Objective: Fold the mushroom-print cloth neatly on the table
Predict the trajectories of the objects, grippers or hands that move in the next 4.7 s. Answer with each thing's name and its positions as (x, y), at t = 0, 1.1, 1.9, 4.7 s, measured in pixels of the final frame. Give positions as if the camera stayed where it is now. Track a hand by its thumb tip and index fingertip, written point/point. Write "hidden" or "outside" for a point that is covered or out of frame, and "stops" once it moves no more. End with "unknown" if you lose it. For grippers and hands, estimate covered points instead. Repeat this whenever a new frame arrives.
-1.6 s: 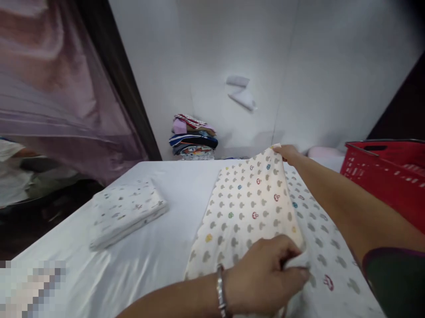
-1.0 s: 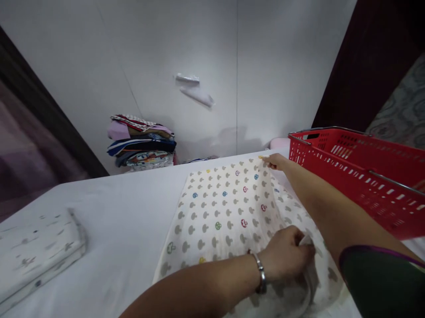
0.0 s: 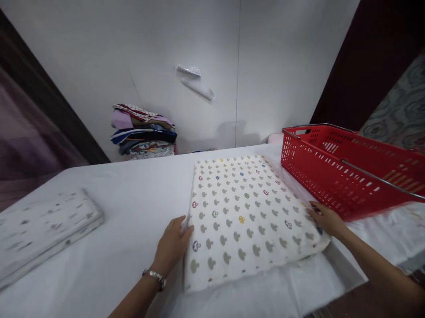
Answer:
mushroom-print cloth: (244, 208) (213, 221) (206, 220) (216, 232)
left hand: (192, 225)/(188, 217) (163, 247)/(162, 233) (249, 241)/(251, 244) (90, 303)/(104, 280)
right hand: (308, 210)/(306, 203) (293, 266)/(297, 243) (272, 257)/(278, 262) (293, 280)/(295, 252)

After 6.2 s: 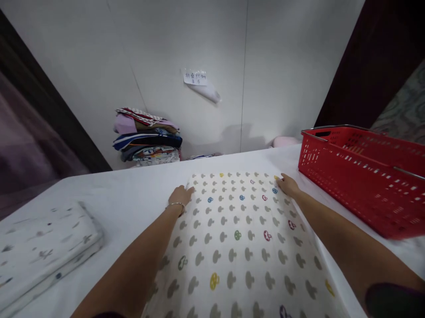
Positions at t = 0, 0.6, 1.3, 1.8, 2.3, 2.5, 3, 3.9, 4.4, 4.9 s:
mushroom-print cloth: (238, 234) (233, 233) (231, 233) (234, 233) (235, 235) (236, 234) (227, 231) (217, 252) (216, 260) (220, 263)
left hand: (193, 188)/(187, 191) (184, 186)/(179, 187) (183, 187)/(179, 188) (186, 181)/(181, 177) (184, 178)/(185, 175) (181, 180)/(182, 173) (178, 204)/(175, 194) (138, 267)/(132, 254) outside outside
right hand: (278, 181)/(281, 175) (268, 175)/(268, 175) (253, 180)/(252, 178) (262, 179)/(263, 179) (261, 172)/(264, 169) (257, 174)/(261, 171) (268, 192)/(270, 181) outside/(305, 269) outside/(322, 307) outside

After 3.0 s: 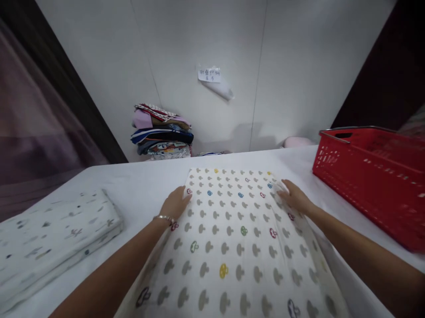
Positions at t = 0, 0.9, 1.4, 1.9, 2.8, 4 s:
mushroom-print cloth: (236, 228) (228, 247) (227, 254) (232, 258) (233, 265) (230, 264)
left hand: (190, 198)/(186, 188) (154, 253)/(147, 240) outside outside outside outside
right hand: (279, 192)/(281, 181) outside/(318, 274) outside/(335, 315) outside outside outside

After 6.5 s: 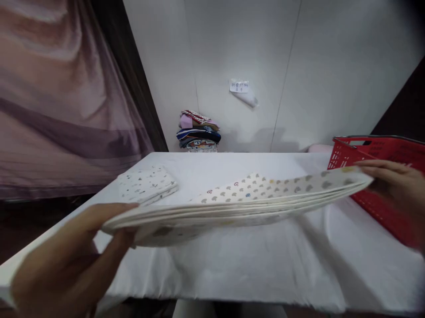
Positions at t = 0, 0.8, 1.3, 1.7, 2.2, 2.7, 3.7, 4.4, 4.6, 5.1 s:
mushroom-print cloth: (242, 201) (229, 131) (235, 180) (236, 187) stops
right hand: (361, 170)/(360, 166) (332, 87)/(338, 86) (296, 212)/(300, 211) (302, 225)/(306, 224) (268, 229)/(263, 225) (251, 218)/(248, 217) (251, 217)/(249, 216) (248, 220)/(246, 219) (250, 217)/(247, 216) (251, 216)/(246, 216)

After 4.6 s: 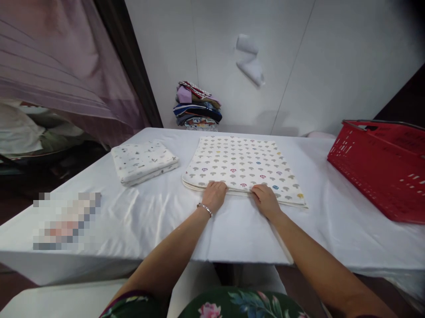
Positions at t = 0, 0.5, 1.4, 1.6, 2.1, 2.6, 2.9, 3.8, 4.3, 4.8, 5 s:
left hand: (226, 188)/(226, 191) (226, 188)/(226, 192) (234, 196)/(235, 197) (234, 193)/(234, 196) (232, 188)/(233, 191) (233, 190)/(235, 191) (233, 190)/(235, 192) (239, 192)/(240, 192) (241, 191)/(242, 192) (237, 194)/(240, 195) (238, 197)/(239, 196)

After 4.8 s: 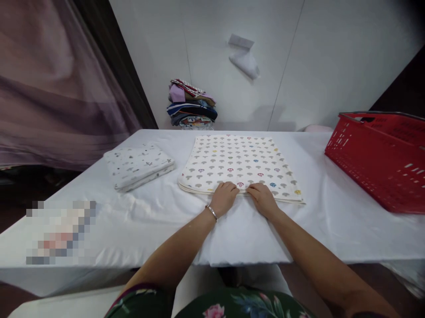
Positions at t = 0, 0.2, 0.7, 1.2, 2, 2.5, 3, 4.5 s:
left hand: (235, 194)/(238, 195) (236, 197)/(237, 196) (234, 191)/(234, 193) (237, 195)/(237, 198) (232, 195)/(233, 196) (235, 196)/(233, 194) (222, 189)/(225, 187) (236, 201)/(241, 195)

